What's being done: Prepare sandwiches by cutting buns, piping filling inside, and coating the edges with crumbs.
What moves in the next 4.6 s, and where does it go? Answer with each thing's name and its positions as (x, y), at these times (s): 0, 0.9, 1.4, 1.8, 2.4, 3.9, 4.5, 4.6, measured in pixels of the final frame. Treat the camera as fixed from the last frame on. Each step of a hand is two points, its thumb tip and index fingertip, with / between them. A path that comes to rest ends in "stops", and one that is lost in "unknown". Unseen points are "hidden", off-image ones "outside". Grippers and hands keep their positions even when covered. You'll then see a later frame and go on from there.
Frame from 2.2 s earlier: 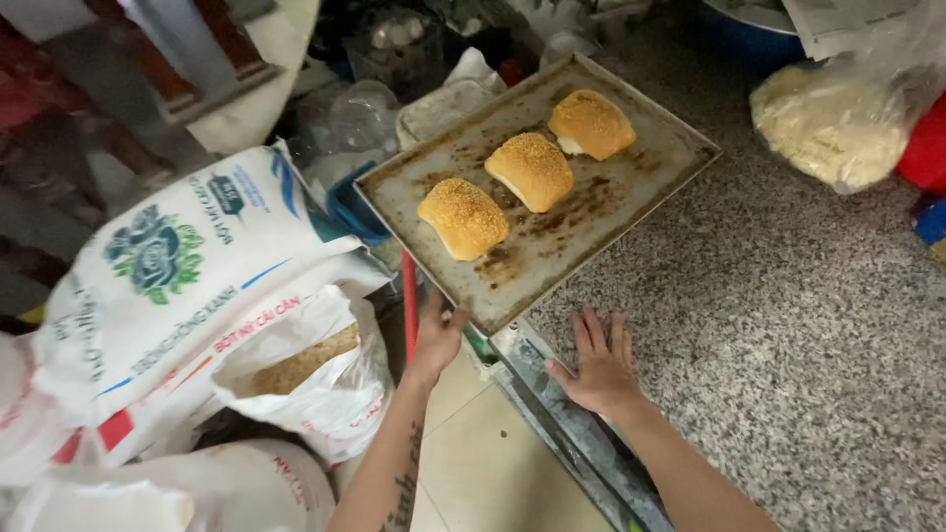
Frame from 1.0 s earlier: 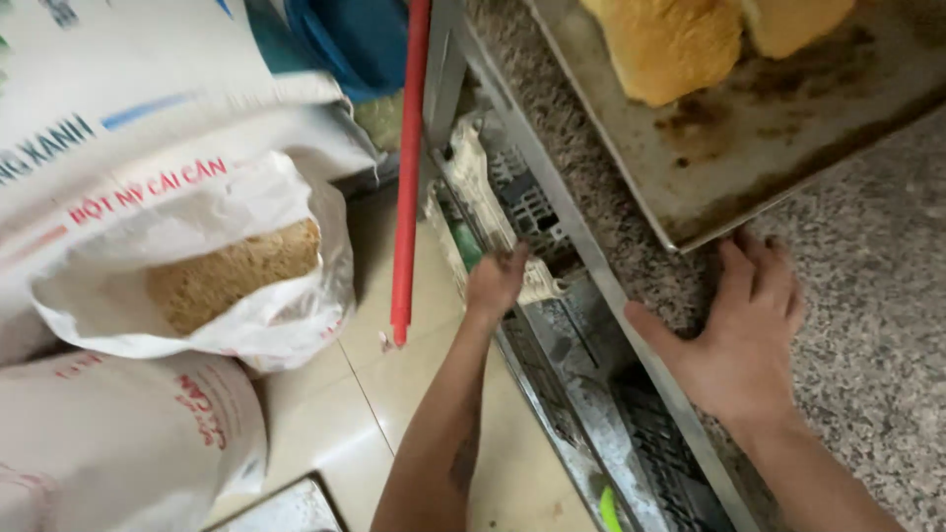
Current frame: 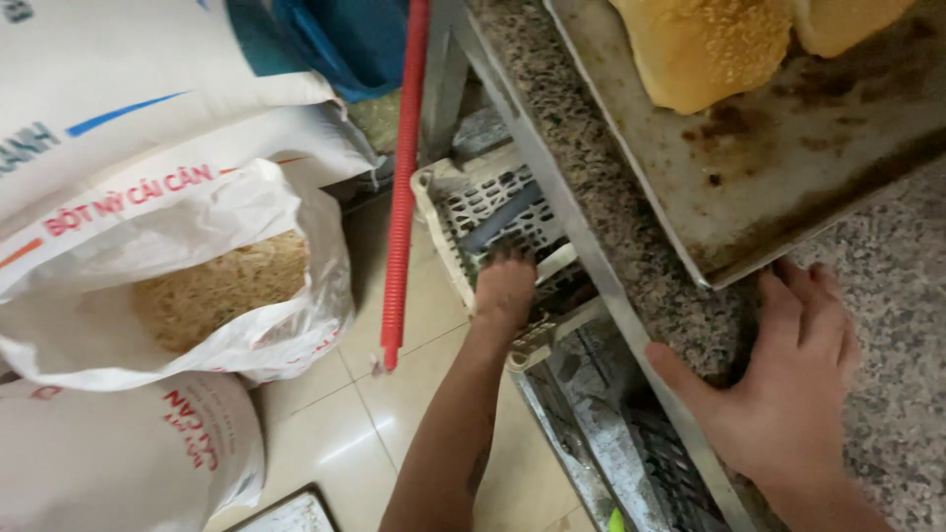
long black-handled bread knife: (500, 220) (499, 263) (386, 373) hidden hidden hidden (901, 379) (901, 379)
left hand: (520, 276)/(516, 271) (432, 306)/(422, 306) (325, 468)/(297, 445) unknown
right hand: (660, 355)/(769, 278) (675, 349)/(801, 267) (734, 370)/(763, 315) outside outside outside unknown

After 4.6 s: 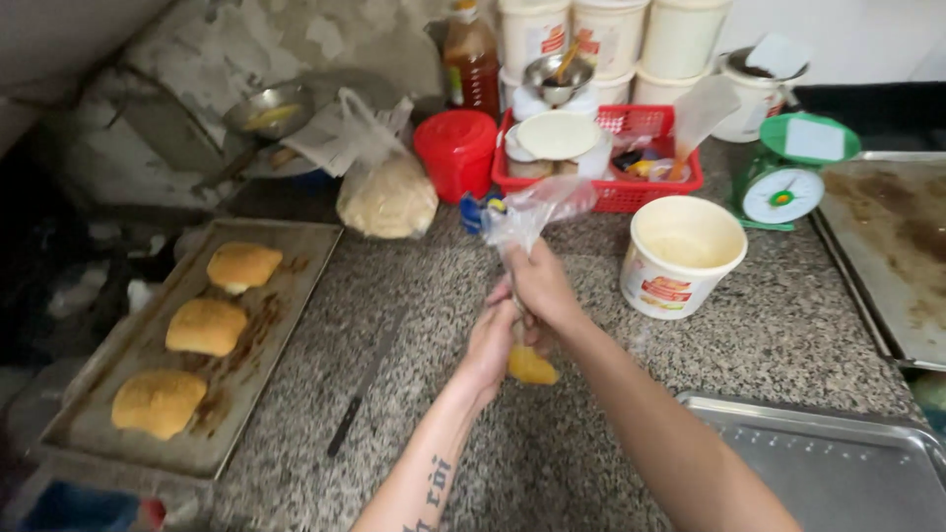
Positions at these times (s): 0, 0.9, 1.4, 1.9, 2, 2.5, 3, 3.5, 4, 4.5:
clear piping bag of yellow filling: (525, 288) (343, 306) (357, 283) stops
golden sesame bun: (205, 327) (205, 327) (205, 327) (205, 327) (205, 327) (197, 337) (184, 301) (208, 302) (429, 334) (488, 354)
left hand: (528, 303)/(541, 321) (339, 331)/(349, 353) (294, 325)/(286, 319) (136, 395)/(132, 394) (150, 383)/(150, 377) (176, 346)/(197, 353) (159, 308)/(165, 315) (172, 314)/(187, 307) (412, 305)/(425, 314) (488, 313)/(493, 322)
right hand: (498, 248)/(504, 259) (351, 301)/(362, 312) (376, 306)/(392, 308) (290, 327)/(294, 327) (294, 323)/(295, 325) (342, 303)/(339, 307) (347, 301)/(344, 306) (439, 312)/(437, 316) (530, 383)/(564, 343) (533, 377)/(566, 338)

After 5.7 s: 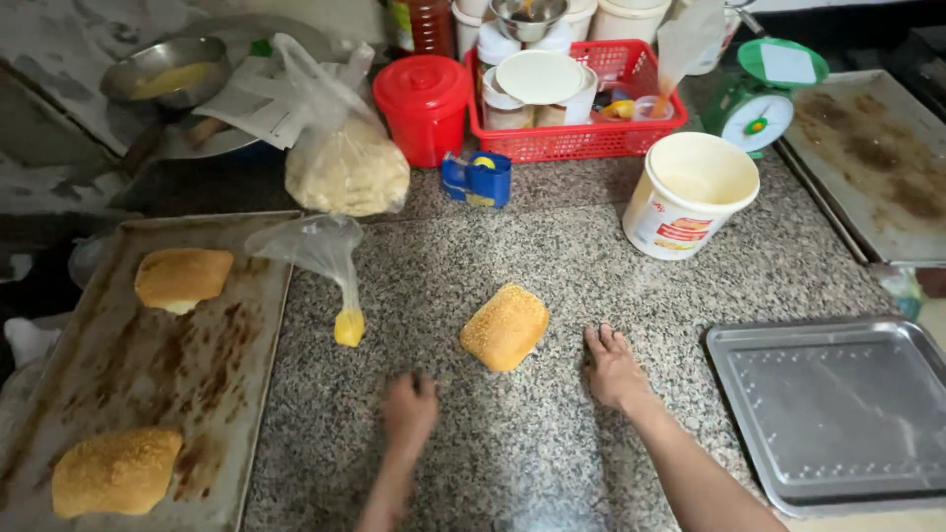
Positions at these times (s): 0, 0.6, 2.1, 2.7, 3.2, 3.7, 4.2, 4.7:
long black-handled bread knife: (415, 362) (510, 329) stops
left hand: (428, 379)/(423, 387) (510, 378)/(498, 379) (509, 375)/(493, 369) (509, 377)/(498, 376) (509, 374)/(496, 372) (512, 376)/(502, 377) (511, 374)/(506, 378) (522, 378)/(510, 389)
right hand: (592, 369)/(589, 327) (561, 394)/(574, 338) (564, 394)/(575, 338) (563, 394)/(576, 337) (563, 395)/(575, 336) (518, 343)/(517, 300) (511, 350)/(505, 312) (507, 352)/(506, 316)

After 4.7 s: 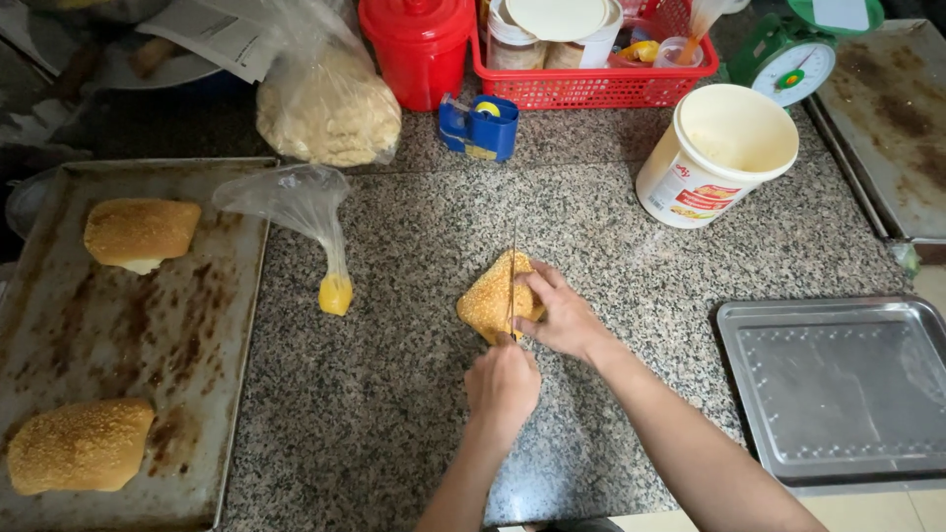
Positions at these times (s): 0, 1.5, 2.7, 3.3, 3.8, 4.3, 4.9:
long black-handled bread knife: (513, 296) (512, 297) (513, 303) (510, 324) (509, 319) (506, 337) (506, 325)
left hand: (530, 355)/(515, 363) (530, 355)/(511, 356) (529, 359)/(511, 362) (527, 367)/(509, 374) (521, 358)/(510, 366) (517, 382)/(503, 388) (515, 360)/(511, 384)

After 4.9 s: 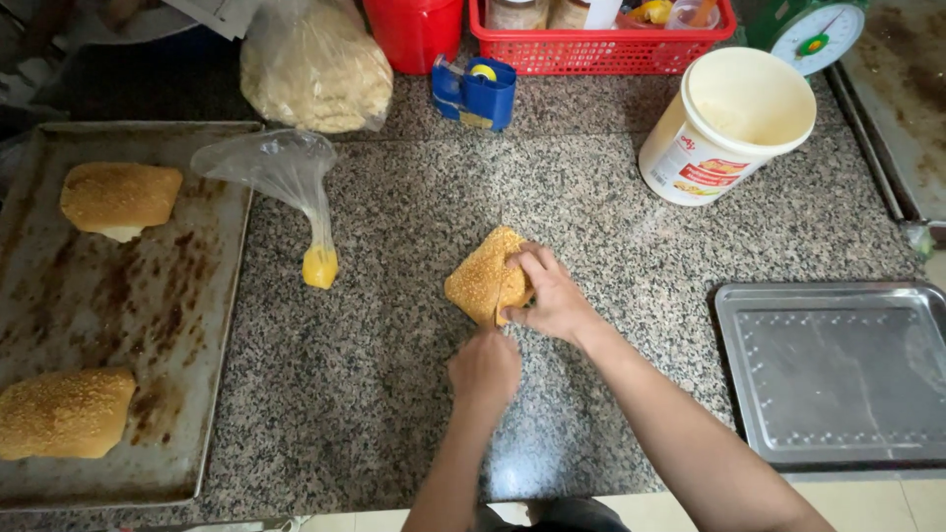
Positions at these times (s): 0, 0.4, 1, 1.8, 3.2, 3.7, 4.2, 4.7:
long black-handled bread knife: (497, 303) (494, 313) (495, 310) (498, 303) (486, 367) (486, 367) (483, 371) (473, 428)
left hand: (505, 339)/(500, 363) (503, 348)/(489, 350) (502, 352)/(486, 351) (499, 342)/(488, 347) (497, 415)/(478, 418) (496, 420)/(479, 424) (489, 415)/(479, 421) (486, 472)/(457, 450)

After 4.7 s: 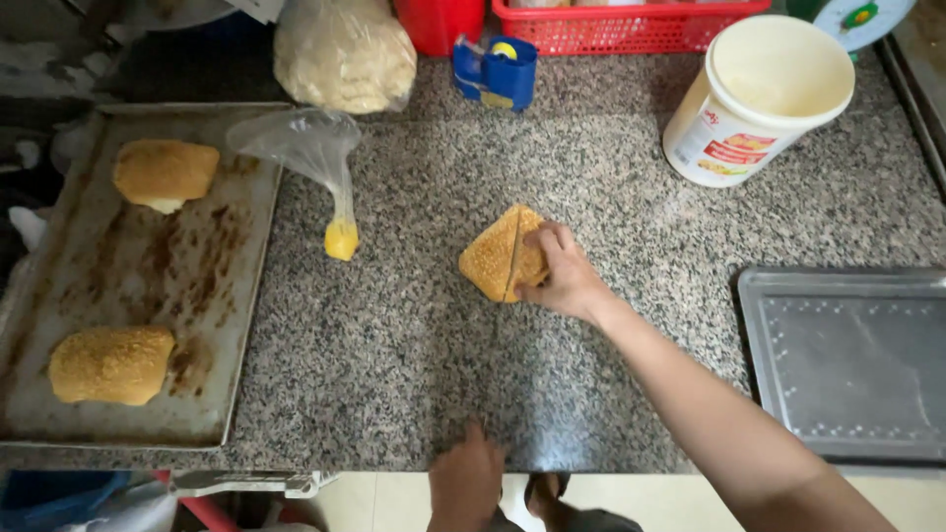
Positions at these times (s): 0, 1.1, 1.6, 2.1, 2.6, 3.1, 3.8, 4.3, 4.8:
long black-handled bread knife: (477, 399) (404, 279) stops
clear piping bag of yellow filling: (327, 173) (317, 179) (426, 135) (566, 158) (447, 146) (428, 154) (344, 170) (316, 201) (358, 178)
golden sesame bun: (506, 254) (511, 259) (511, 259) (511, 259) (511, 259) (511, 259) (511, 259) (512, 256) (566, 193)
left hand: (496, 448)/(470, 426) (354, 239)/(324, 231) (434, 173)/(453, 192) (583, 220)/(583, 238) (469, 116)/(478, 189) (450, 120)/(470, 192) (352, 139)/(396, 197) (343, 187)/(377, 224) (386, 175)/(453, 182)
right hand: (516, 296)/(525, 242) (554, 208)/(559, 201) (495, 169)/(497, 155) (558, 83)/(565, 131) (611, 151)/(600, 158) (606, 219)/(581, 221) (571, 218)/(572, 230) (535, 208)/(546, 235) (609, 177)/(589, 178)

